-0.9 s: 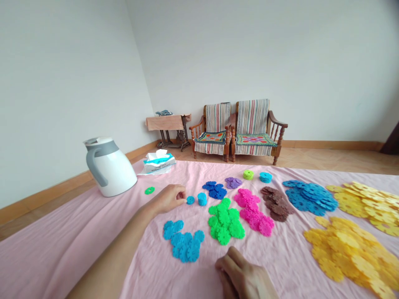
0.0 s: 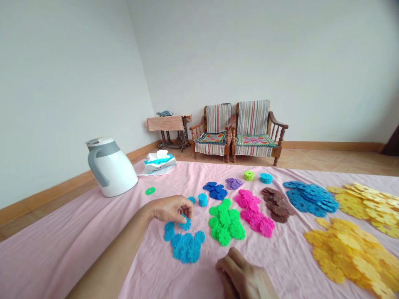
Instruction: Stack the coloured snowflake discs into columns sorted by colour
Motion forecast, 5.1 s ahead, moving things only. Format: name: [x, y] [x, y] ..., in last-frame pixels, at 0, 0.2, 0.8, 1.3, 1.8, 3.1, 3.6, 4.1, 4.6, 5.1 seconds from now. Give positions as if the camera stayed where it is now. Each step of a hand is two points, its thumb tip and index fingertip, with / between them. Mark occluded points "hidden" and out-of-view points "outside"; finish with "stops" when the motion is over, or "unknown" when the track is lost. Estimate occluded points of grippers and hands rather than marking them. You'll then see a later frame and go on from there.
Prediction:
light blue snowflake disc: [186, 223] [188, 220] [192, 195] [191, 198] [191, 198] hidden hidden hidden hidden hidden
light blue snowflake disc: hidden [189, 227] [189, 227] [189, 227] [189, 227] [191, 196] [191, 199] [191, 199] [191, 199] hidden
left hand: [186, 226]/[191, 223] [186, 225]/[194, 223] [191, 193]/[191, 192] [192, 193]/[191, 193] [194, 204]/[195, 191] [192, 195]/[188, 194] [191, 195]/[189, 195] [192, 208]/[194, 201] [193, 206]/[194, 197] [183, 234]/[185, 219]

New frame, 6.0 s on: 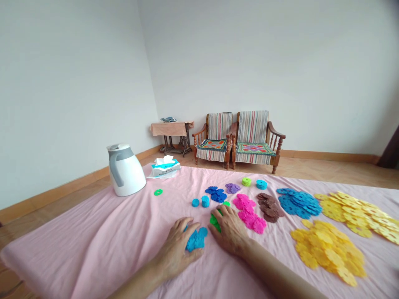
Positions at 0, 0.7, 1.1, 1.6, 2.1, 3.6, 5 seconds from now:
pile of green snowflake discs: [221, 219] [274, 266] [269, 256] stops
pile of light blue snowflake discs: [196, 238] [200, 240] [199, 240] [201, 242] [230, 254] [222, 259] [222, 259]
green snowflake disc: [227, 203] [227, 203] [223, 207] [249, 255] hidden hidden hidden
short stack of light blue discs: [195, 203] [195, 203] [195, 203] [195, 203] [195, 203] [220, 208] [217, 208]
left hand: [201, 252]/[203, 227] [204, 250]/[211, 232] [204, 250]/[210, 233] [205, 257]/[210, 234] [240, 271]/[242, 247] [219, 212]/[220, 207] [194, 217]/[199, 220]
right hand: [210, 224]/[210, 217] [260, 252]/[254, 246] [222, 213]/[222, 209] [248, 255]/[246, 265] [267, 256]/[262, 245] [267, 256]/[260, 246] [239, 253]/[229, 247]

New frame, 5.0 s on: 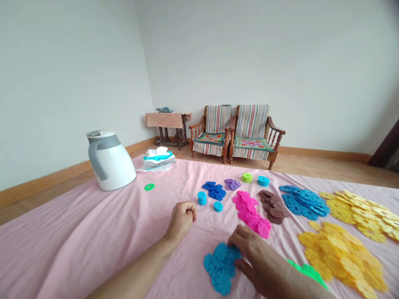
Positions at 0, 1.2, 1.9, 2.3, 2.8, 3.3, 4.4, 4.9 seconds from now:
light blue snowflake disc: [233, 252] [219, 204] [215, 203] [215, 203] [215, 203] hidden hidden hidden
light blue snowflake disc: hidden hidden hidden [221, 251] [220, 254] [218, 200] [215, 204] [215, 204]
right hand: [242, 261]/[230, 254] [219, 203]/[220, 202] [218, 210]/[214, 197] [230, 253]/[218, 242] [225, 263]/[219, 260] [219, 203]/[216, 201] [214, 209]/[212, 201] [228, 263]/[214, 255]

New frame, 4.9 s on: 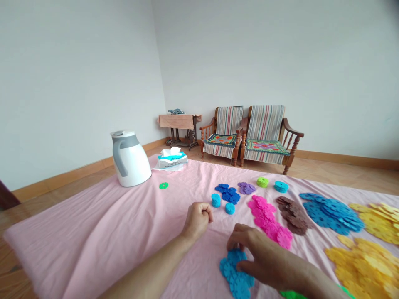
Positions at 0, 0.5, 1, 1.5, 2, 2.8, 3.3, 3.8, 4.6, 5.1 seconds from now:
light blue snowflake disc: [236, 257] [238, 257] [232, 204] [230, 206] [230, 206] [230, 206] hidden hidden hidden hidden
light blue snowflake disc: hidden hidden [242, 257] [242, 257] [242, 257] [248, 256] [238, 207] [230, 206] stops
right hand: [247, 269]/[231, 259] [245, 265]/[236, 253] [234, 207]/[232, 202] [233, 209]/[231, 204] [259, 266]/[240, 259] [259, 261]/[249, 254] [240, 206]/[242, 209] [233, 201]/[234, 202] [233, 214]/[221, 210] [249, 260]/[236, 249]

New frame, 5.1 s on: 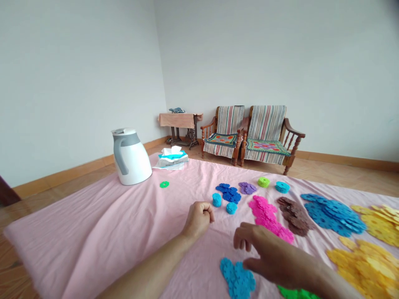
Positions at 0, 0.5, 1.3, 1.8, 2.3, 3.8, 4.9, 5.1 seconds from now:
light blue snowflake disc: [241, 268] [241, 244] [232, 204] [230, 205] [230, 205] [230, 205] hidden hidden
light blue snowflake disc: hidden hidden hidden hidden hidden [247, 278] [232, 204] [231, 206]
right hand: [250, 260]/[237, 249] [249, 247]/[246, 250] [236, 201]/[237, 205] [227, 209]/[230, 203] [230, 209]/[228, 202] [251, 250]/[239, 240] [231, 199]/[232, 196] [231, 197]/[233, 196]

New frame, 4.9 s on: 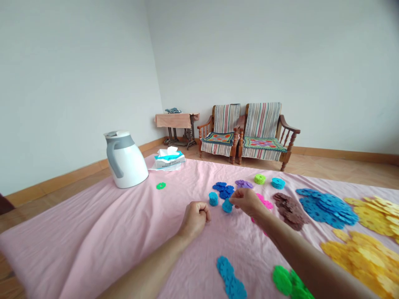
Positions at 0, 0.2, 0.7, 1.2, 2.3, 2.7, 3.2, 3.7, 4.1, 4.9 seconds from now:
light blue snowflake disc: hidden hidden hidden hidden hidden hidden hidden [223, 263] [223, 263] [227, 244]
left hand: [202, 217]/[210, 222] [202, 217]/[210, 222] [202, 217]/[210, 222] [201, 218]/[210, 222] [207, 220]/[219, 204] [209, 220]/[223, 199] [210, 222]/[227, 210] [216, 218]/[229, 211] [218, 247]/[228, 241] [225, 257]/[230, 242]
right hand: [227, 197]/[228, 195] [227, 196]/[229, 195] [224, 210]/[226, 197] [228, 210]/[228, 196] [245, 212]/[236, 200] [244, 214]/[234, 203] [245, 217]/[232, 208] [241, 216]/[231, 215] [245, 215]/[236, 211] [263, 267]/[246, 258]

